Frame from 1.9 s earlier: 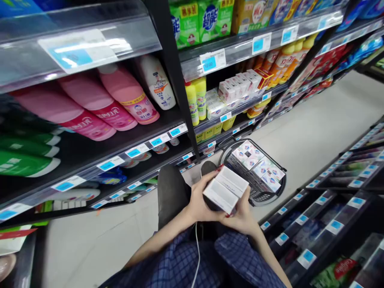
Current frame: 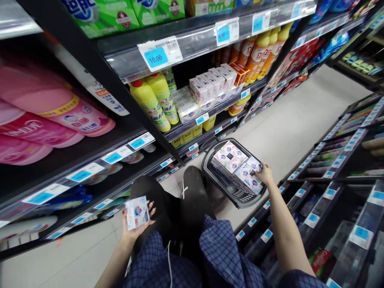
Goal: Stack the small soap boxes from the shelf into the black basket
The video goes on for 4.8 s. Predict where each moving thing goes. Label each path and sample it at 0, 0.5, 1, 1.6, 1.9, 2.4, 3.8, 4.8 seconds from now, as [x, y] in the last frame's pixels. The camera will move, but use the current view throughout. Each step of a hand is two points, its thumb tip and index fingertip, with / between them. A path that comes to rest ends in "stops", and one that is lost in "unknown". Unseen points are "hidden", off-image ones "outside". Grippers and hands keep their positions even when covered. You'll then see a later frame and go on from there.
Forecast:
white soap box pack: [137, 213] [137, 212] [138, 213] [136, 213] [136, 212] [137, 212] [201, 188] [193, 188]
left hand: [123, 209]/[145, 202] [123, 209]/[145, 202] [124, 211]/[145, 202] [122, 210]/[143, 201] [123, 209]/[145, 201] [123, 212]/[143, 201] [206, 215]/[190, 171] [190, 206]/[193, 190]
right hand: [256, 173]/[259, 164] [255, 172]/[257, 163] [256, 172]/[261, 162] [240, 168]/[255, 172] [245, 167]/[258, 172] [256, 173]/[262, 163] [210, 183]/[198, 181] [205, 192]/[206, 197]

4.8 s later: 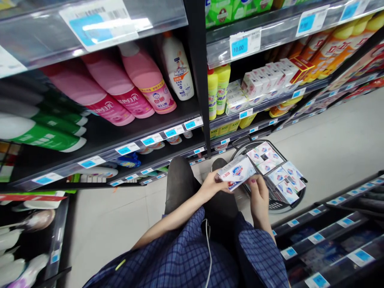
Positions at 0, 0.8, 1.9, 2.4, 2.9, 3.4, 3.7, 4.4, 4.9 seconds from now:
white soap box pack: [236, 172] [241, 178] [299, 187] [297, 188] [294, 188] [294, 188] [289, 186] stops
left hand: [234, 186]/[234, 175] [231, 184]/[240, 182] [183, 183]/[173, 175] stops
right hand: [250, 178]/[248, 184] [253, 178]/[253, 171] [301, 180]/[312, 184] [304, 187]/[308, 185] [302, 186]/[306, 184] [301, 186]/[306, 184] [306, 186]/[310, 186] [240, 100]/[243, 87] [237, 112]/[229, 94]

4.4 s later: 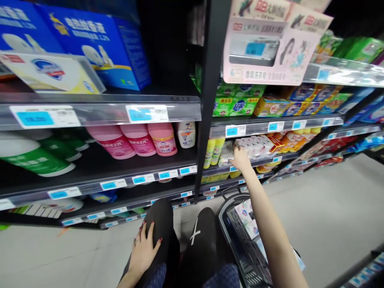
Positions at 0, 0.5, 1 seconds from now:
right hand: [230, 158]/[233, 149] [227, 166]/[222, 150] [235, 148]/[250, 139]

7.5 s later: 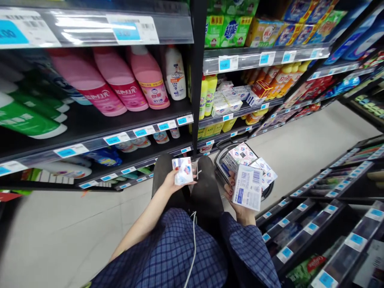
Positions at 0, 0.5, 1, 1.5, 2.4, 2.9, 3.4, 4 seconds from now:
white soap box pack: [248, 187] [248, 156] [242, 152] [241, 155] [243, 155] [240, 151] stops
white soap box pack: [182, 170] [166, 176] [165, 177] [166, 176] [168, 177] [212, 162] [218, 163] [206, 159]
left hand: [180, 169]/[191, 166] [161, 172]/[173, 172] [161, 172]/[172, 173] [161, 172]/[173, 173] [165, 173]/[174, 173] [215, 173]/[207, 157] [213, 175]/[212, 154] [199, 168]/[210, 161]
right hand: [252, 183]/[227, 169] [243, 161]/[250, 155] [239, 162]/[245, 155] [240, 164]/[245, 157] [243, 151]/[249, 149] [218, 165]/[210, 157] [224, 168]/[217, 153] [223, 162]/[219, 151]

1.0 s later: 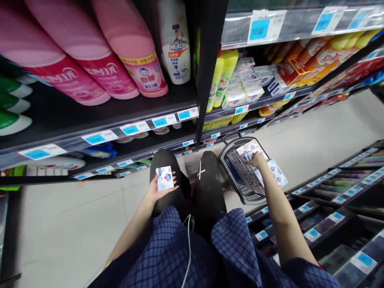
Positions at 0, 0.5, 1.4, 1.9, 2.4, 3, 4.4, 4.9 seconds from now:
white soap box pack: [164, 178] [165, 177] [167, 178] [220, 176] [229, 183] [213, 178] [251, 145] [247, 147]
left hand: [159, 173]/[172, 173] [159, 174]/[173, 173] [164, 175]/[175, 173] [223, 192]/[215, 169] [221, 197]/[222, 171] [205, 196]/[219, 176] [167, 179]/[157, 171] [167, 178]/[157, 171]
right hand: [247, 163]/[255, 155] [247, 165]/[255, 156] [256, 153]/[262, 151] [228, 185]/[217, 165] [238, 196]/[228, 166] [237, 189]/[233, 168] [255, 142]/[253, 143] [239, 148]/[250, 139]

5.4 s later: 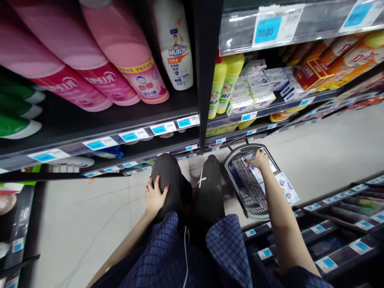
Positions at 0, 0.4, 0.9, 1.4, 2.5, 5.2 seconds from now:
left hand: [166, 185]/[157, 176] [166, 185]/[157, 176] [166, 185]/[157, 176] [166, 185]/[157, 176] [167, 185]/[157, 176] [205, 217]/[214, 198]
right hand: [245, 159]/[256, 151] [242, 160]/[255, 153] [242, 161]/[254, 153] [242, 160]/[256, 153] [252, 174]/[261, 169] [219, 218]/[217, 212]

